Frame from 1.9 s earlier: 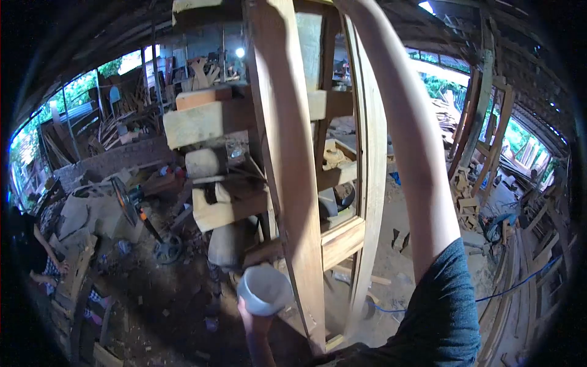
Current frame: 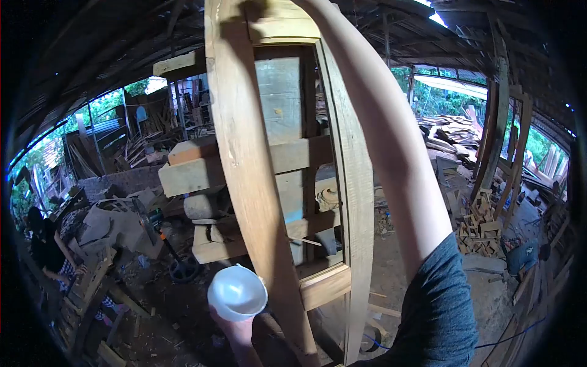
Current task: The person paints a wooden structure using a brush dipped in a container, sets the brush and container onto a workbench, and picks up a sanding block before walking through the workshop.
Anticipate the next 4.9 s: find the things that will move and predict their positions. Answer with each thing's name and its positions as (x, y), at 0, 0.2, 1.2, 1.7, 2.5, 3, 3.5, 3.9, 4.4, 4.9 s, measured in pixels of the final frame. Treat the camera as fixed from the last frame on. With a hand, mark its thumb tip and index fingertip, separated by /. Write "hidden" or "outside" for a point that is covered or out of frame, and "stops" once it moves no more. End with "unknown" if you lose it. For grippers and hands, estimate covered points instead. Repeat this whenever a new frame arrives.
white plastic container: (238, 294) (236, 291) (281, 318) (267, 339) (263, 324) (258, 325) (249, 342) (261, 345) (260, 353) (276, 348)
yellow-handled paintbrush: hidden hidden (321, 318) (309, 278) (250, 130) (282, 247) (305, 315) (310, 332) (305, 318) (310, 291)
left hand: (260, 304)/(213, 286) (255, 305)/(213, 291) (272, 328)/(264, 309) (239, 347)/(251, 327) (234, 333)/(247, 316) (278, 337)/(239, 323) (270, 349)/(232, 348) (235, 354)/(248, 339) (232, 357)/(250, 346) (247, 352)/(264, 339)
right hand: outside outside (323, 315)/(324, 313) (334, 261)/(327, 263) (258, 143)/(266, 131) (266, 190)/(260, 180) (305, 318)/(308, 317) (306, 338)/(309, 339) (307, 321)/(303, 322) (312, 290)/(307, 291)

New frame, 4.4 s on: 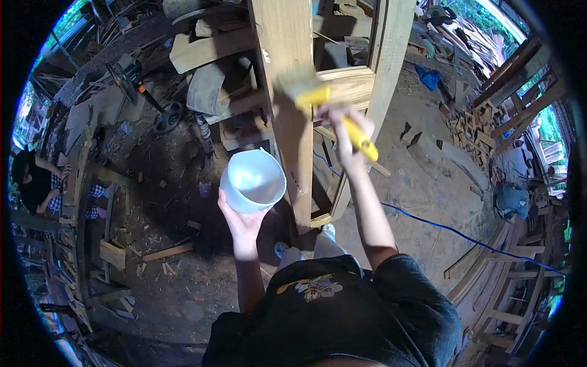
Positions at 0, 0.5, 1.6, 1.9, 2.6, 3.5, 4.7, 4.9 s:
white plastic container: (253, 181) (275, 170) (278, 166) (258, 173) (239, 178) (224, 184) (244, 189) (251, 182)
yellow-handled paintbrush: (328, 110) (352, 51) (395, 266) (335, 138) (310, 133) (320, 27) (323, 104) (345, 1)
left hand: (217, 190)/(240, 172) (237, 175)/(259, 158) (263, 176)/(262, 155) (227, 188)/(242, 166) (210, 188)/(229, 172) (196, 197)/(213, 178) (216, 200)/(232, 185) (220, 194)/(236, 178)
right hand: (332, 113)/(324, 117) (356, 49)/(347, 51) (421, 291)/(427, 280) (310, 143)/(327, 132) (293, 137)/(300, 133) (308, 11)/(315, 19) (300, 107)/(317, 112) outside

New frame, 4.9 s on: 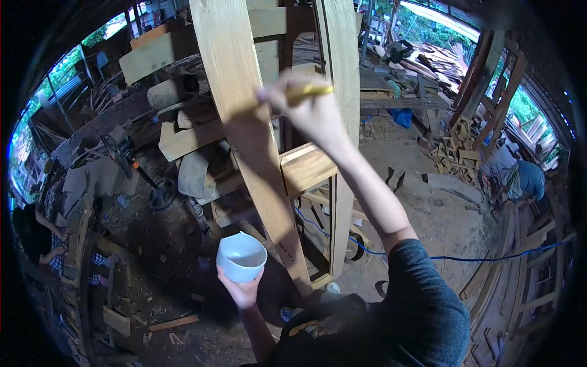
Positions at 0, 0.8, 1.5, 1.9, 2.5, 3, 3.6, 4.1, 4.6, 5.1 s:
white plastic container: (241, 257) (227, 267) (231, 265) (270, 260) (335, 223) (349, 215) (323, 220) (316, 226) (323, 220) (328, 224)
yellow-handled paintbrush: (280, 100) (249, 48) (278, 264) (298, 247) (402, 153) (371, 156) (377, 129) (366, 17) (377, 14) (386, 110)
left hand: (215, 268)/(228, 254) (202, 277)/(219, 261) (207, 271)/(224, 253) (234, 262)/(252, 244) (345, 227)/(324, 212) (363, 222)/(338, 205) (301, 223)/(315, 209) (294, 230)/(305, 218) (302, 221)/(314, 211) (306, 225)/(319, 215)
right hand: (259, 95)/(268, 100) (221, 23)/(236, 35) (292, 239)/(294, 241) (305, 237)/(303, 240) (406, 153)/(409, 151) (371, 151)/(370, 158) (377, 123)/(377, 134) (369, 18)/(367, 24) outside/(374, 4) (386, 104)/(386, 115)

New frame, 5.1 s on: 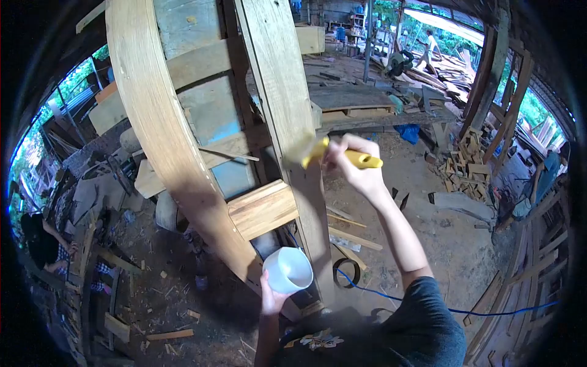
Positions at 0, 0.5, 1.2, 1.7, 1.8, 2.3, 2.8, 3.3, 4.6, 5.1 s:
white plastic container: (287, 270) (285, 277) (277, 265) (277, 253) (278, 251) (274, 246) (273, 247) (277, 246) (276, 285) (269, 288)
yellow-handled paintbrush: (332, 154) (351, 11) outside outside outside outside (279, 2) (315, 108) (296, 257) (290, 283)
left hand: (261, 270)/(281, 259) (259, 279)/(276, 266) (250, 269)/(265, 256) (252, 252)/(267, 244) (255, 248)/(270, 241) (254, 242)/(270, 235) (245, 247)/(261, 238) (248, 242)/(268, 232) (251, 288)/(262, 277) (236, 294)/(250, 282)
right hand: (330, 146)/(334, 159) outside outside outside outside outside outside (313, 99)/(317, 116) (290, 270)/(295, 267) (287, 282)/(287, 285)

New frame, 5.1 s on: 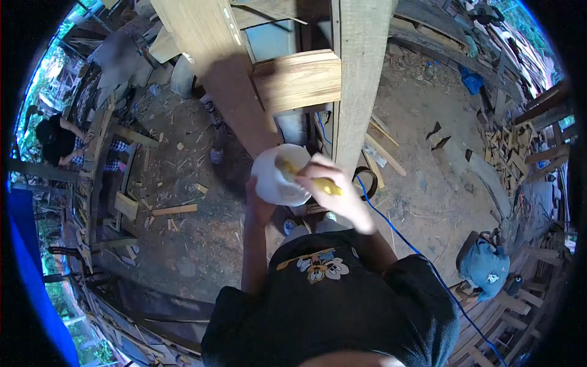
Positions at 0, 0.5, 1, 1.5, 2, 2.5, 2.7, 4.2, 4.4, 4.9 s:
white plastic container: (281, 175) (276, 174) (278, 182) (279, 191) (278, 198) (231, 202) (222, 202) (263, 201) (258, 198) (265, 199)
yellow-handled paintbrush: (307, 177) (340, 127) (389, 126) (309, 126) (262, 131) (381, 105) (261, 138) (242, 161) (337, 129) (234, 150)
left hand: (241, 175)/(262, 164) (245, 175)/(262, 159) (246, 183)/(265, 173) (247, 195)/(267, 181) (245, 203)/(268, 188) (249, 222)/(214, 195) (231, 218)/(213, 192) (244, 203)/(255, 191) (260, 214)/(240, 192) (242, 190)/(266, 184)
right hand: (304, 175)/(304, 179) (326, 132)/(330, 127) (388, 126)/(386, 125) (300, 130)/(299, 126) (257, 145)/(256, 133) (382, 107)/(378, 106) (259, 141)/(259, 133) (244, 171)/(244, 166) (335, 132)/(334, 129) (243, 158)/(242, 154)

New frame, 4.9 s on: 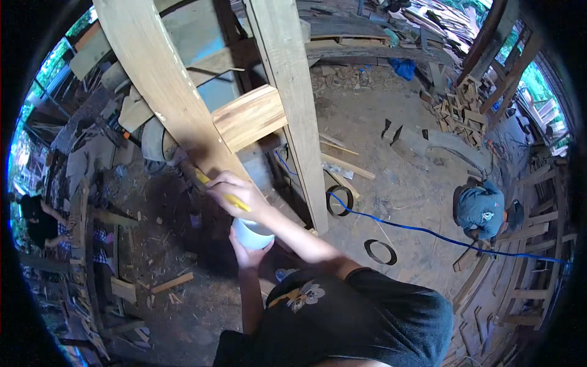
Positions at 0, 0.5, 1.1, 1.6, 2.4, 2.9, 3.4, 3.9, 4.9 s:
white plastic container: (252, 232) (247, 239) (265, 235) (287, 238) (251, 296) (240, 296) (262, 287) (262, 284) (259, 296)
yellow-handled paintbrush: (213, 185) (309, 134) (296, 215) (306, 237) (220, 185) (228, 183) (264, 232) (246, 220) (276, 219)
left hand: (230, 230)/(249, 219) (231, 244)/(243, 227) (249, 242)/(257, 217) (271, 242)/(286, 226) (229, 298)/(246, 282) (221, 297)/(235, 285) (248, 298)/(256, 280) (243, 296)/(252, 278) (271, 302)/(252, 284)
right hand: (222, 190)/(221, 187) (308, 139)/(308, 137) (298, 199)/(295, 212) (296, 230)/(298, 238) (226, 198)/(226, 196) (227, 188)/(228, 185) (260, 234)/(262, 234) (249, 231)/(247, 229) (274, 223)/(276, 223)

